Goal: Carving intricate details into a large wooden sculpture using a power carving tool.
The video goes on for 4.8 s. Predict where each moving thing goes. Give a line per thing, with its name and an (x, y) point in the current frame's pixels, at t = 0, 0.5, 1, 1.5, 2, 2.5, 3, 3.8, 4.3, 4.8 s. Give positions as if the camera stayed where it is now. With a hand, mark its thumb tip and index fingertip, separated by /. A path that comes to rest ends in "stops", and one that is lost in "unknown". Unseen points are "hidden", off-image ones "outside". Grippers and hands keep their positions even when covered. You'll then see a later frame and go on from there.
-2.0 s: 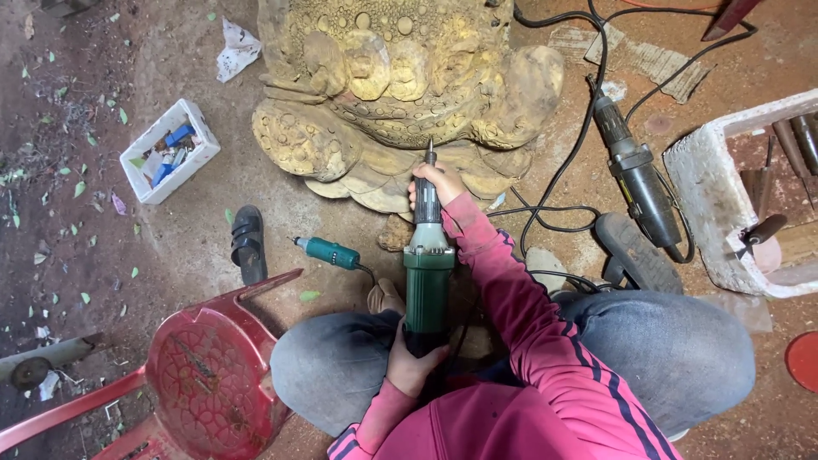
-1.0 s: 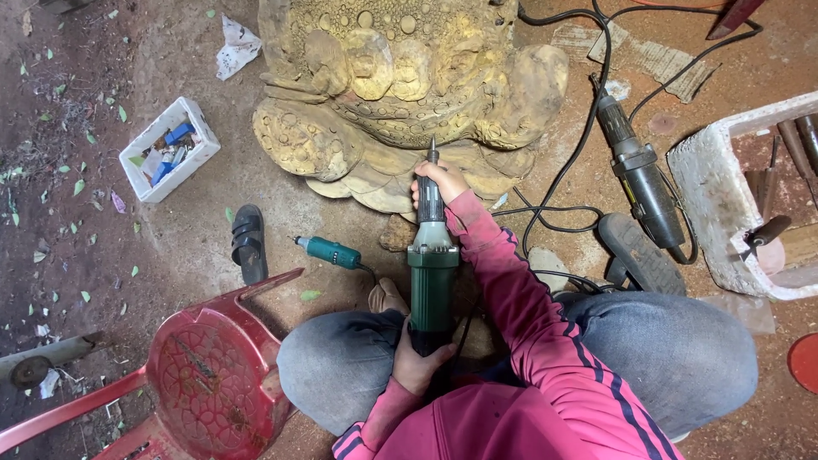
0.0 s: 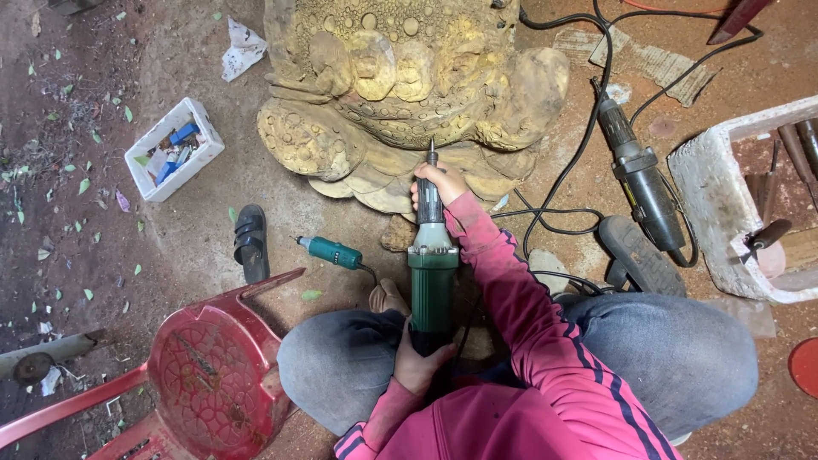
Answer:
left hand: (451, 351)/(428, 312) (453, 350)/(431, 313) (453, 350)/(427, 313) (452, 350)/(429, 313) (452, 350)/(430, 313) (440, 342)/(427, 313) (439, 336)/(428, 309) (448, 333)/(435, 307) stops
right hand: (421, 170)/(416, 172) (421, 170)/(416, 171) (420, 171)/(415, 173) (420, 172)/(414, 172) (419, 172)/(414, 173) (429, 169)/(423, 165) (438, 165)/(433, 160) (434, 163)/(430, 158) stops

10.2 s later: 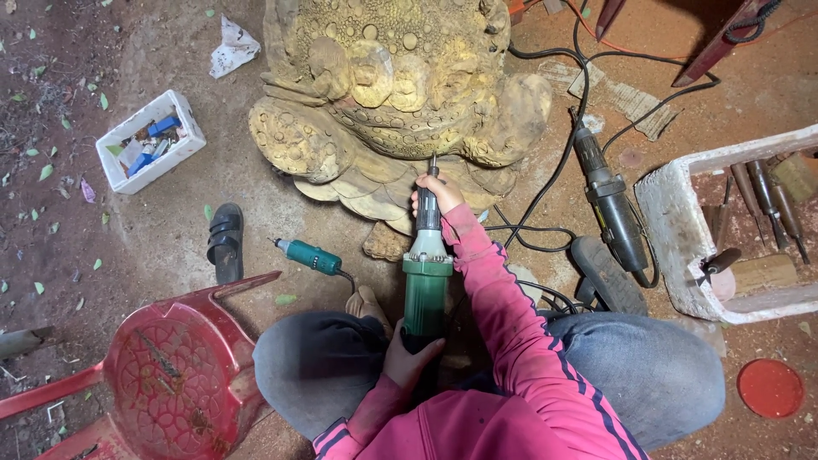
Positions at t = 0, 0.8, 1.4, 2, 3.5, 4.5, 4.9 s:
left hand: (439, 345)/(422, 319) (440, 343)/(422, 318) (439, 344)/(421, 319) (439, 344)/(420, 317) (413, 370)/(403, 324) stops

